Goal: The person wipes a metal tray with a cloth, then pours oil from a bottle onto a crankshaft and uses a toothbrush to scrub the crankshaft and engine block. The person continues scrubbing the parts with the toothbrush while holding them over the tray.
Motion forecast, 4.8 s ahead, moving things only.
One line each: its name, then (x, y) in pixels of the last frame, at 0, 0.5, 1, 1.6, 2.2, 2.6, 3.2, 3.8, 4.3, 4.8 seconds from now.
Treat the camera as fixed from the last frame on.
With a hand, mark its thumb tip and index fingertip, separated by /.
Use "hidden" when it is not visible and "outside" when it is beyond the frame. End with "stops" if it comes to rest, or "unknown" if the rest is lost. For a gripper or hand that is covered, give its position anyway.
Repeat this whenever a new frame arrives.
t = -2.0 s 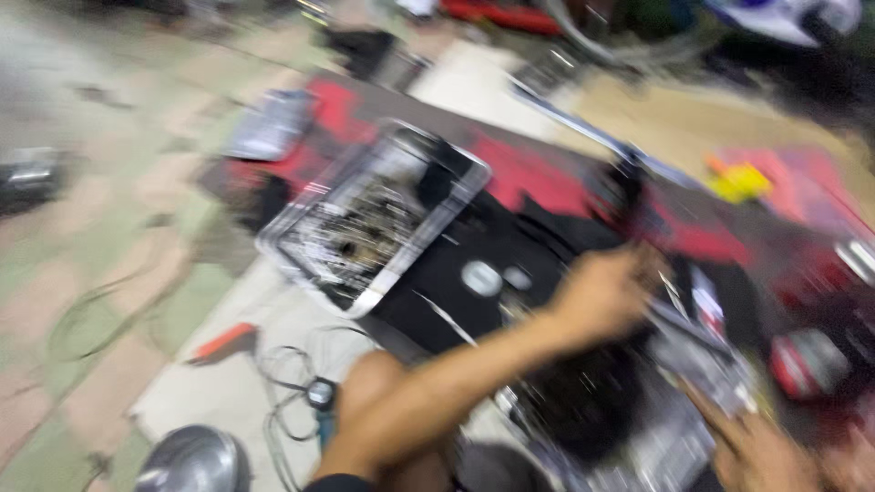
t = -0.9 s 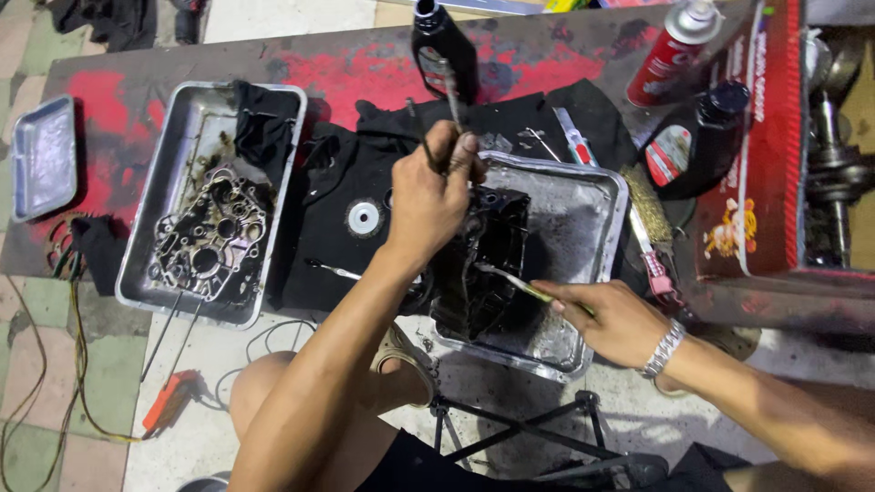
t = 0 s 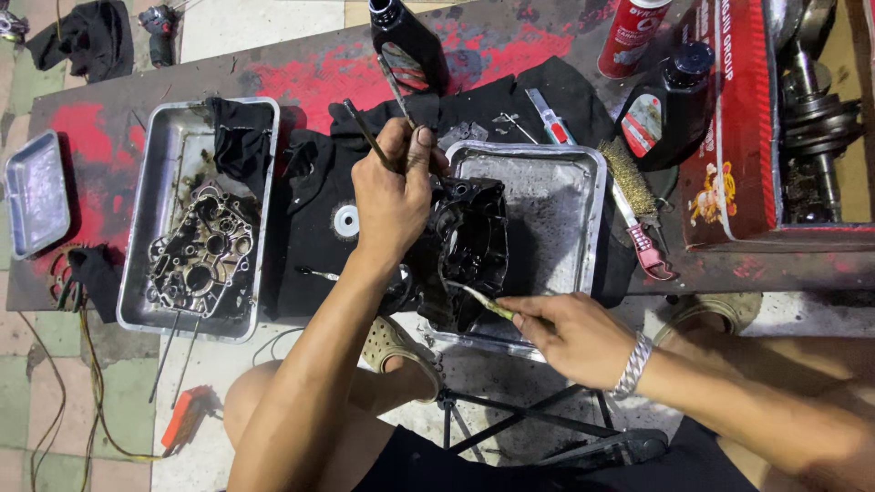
dark engine block half with crankshaft and long studs: (461, 250) (450, 252) (451, 275) (466, 264) (463, 269) (456, 257) (454, 254) (466, 263) stops
green and white toothbrush: (496, 307) (500, 263) (506, 288) (507, 282) (497, 272) (498, 288) (546, 291) (542, 286) (543, 303) (576, 312)
left hand: (425, 130)/(425, 148) (421, 129)/(420, 145) (463, 145)/(447, 115) (451, 117)/(426, 105) (447, 115)/(425, 114) (408, 108)/(401, 106) (403, 108)/(396, 97) (448, 123)/(430, 95) (458, 133)/(445, 110) (454, 131)/(440, 108)
right hand: (513, 323)/(496, 303) (531, 283)/(509, 264) (543, 333)/(516, 285) (532, 328)/(523, 297) (525, 323)/(510, 275) (520, 325)/(512, 295) (601, 305)/(547, 282) (600, 297)/(545, 279) (595, 324)/(550, 296) (622, 341)/(574, 305)

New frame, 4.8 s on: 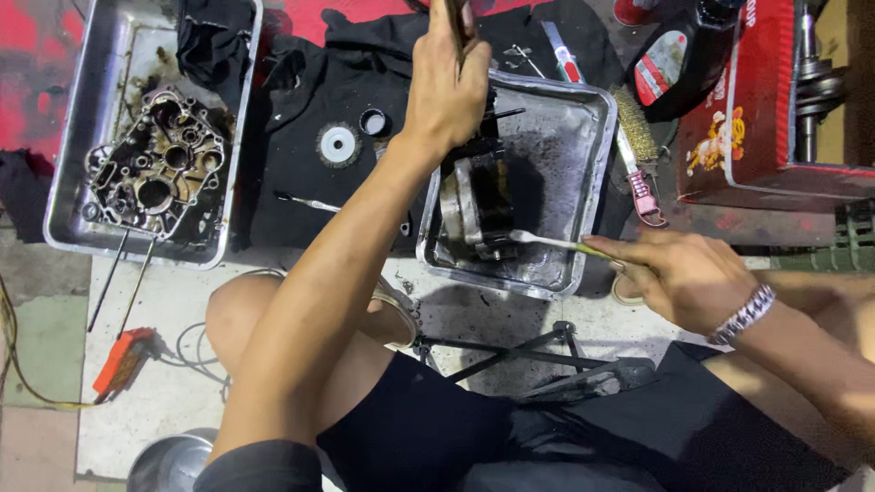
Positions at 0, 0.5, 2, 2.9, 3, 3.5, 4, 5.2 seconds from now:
dark engine block half with crankshaft and long studs: (474, 194) (478, 195) (463, 157) (471, 158) (473, 161) (472, 163) (469, 168) (474, 160)
green and white toothbrush: (577, 246) (568, 250) (532, 250) (513, 228) (515, 232) (509, 234) (514, 226) (497, 260)
left hand: (478, 41)/(467, 9) (482, 38)/(470, 12) (400, 1)/outside (384, 9)/(358, 19) (385, 9)/(356, 18) (383, 13)/(356, 22) (388, 18)/(358, 24) (382, 22)/(363, 21)
right hand: (619, 273)/(576, 240) (612, 271)/(568, 242) (567, 286)/(544, 253) (529, 266)/(524, 233) (525, 265)/(521, 230) (523, 272)/(521, 236) (520, 250)/(523, 216) (488, 303)/(503, 255)

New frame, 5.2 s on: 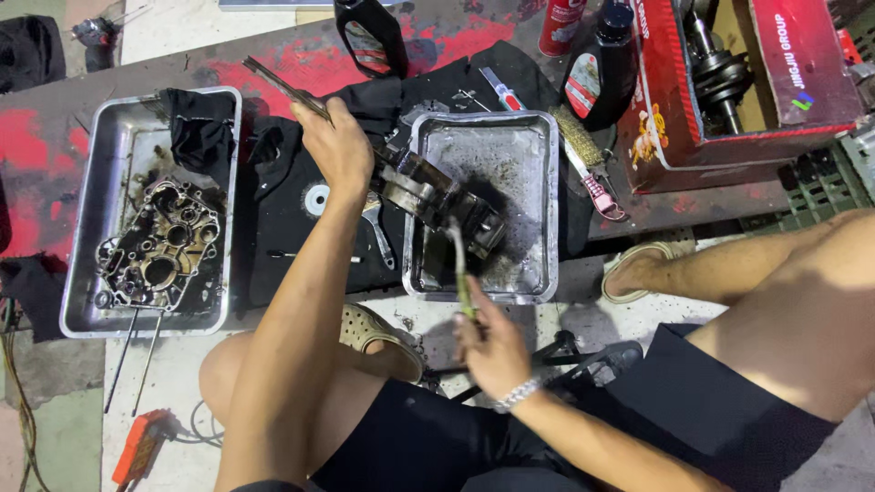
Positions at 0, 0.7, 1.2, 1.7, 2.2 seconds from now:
dark engine block half with crankshaft and long studs: (431, 195) (426, 214) (440, 227) (448, 231) (446, 233)
green and white toothbrush: (462, 279) (454, 217) (492, 233) (483, 199) (493, 204)
left hand: (331, 98)/(318, 100) (367, 99)/(352, 98) (389, 99)/(379, 96) (427, 101)/(415, 101) (439, 101)/(424, 100)
right hand: (460, 319)/(467, 274) (481, 264)/(477, 226) (523, 268)/(503, 222) (524, 215)/(491, 188) (542, 217)/(508, 200)

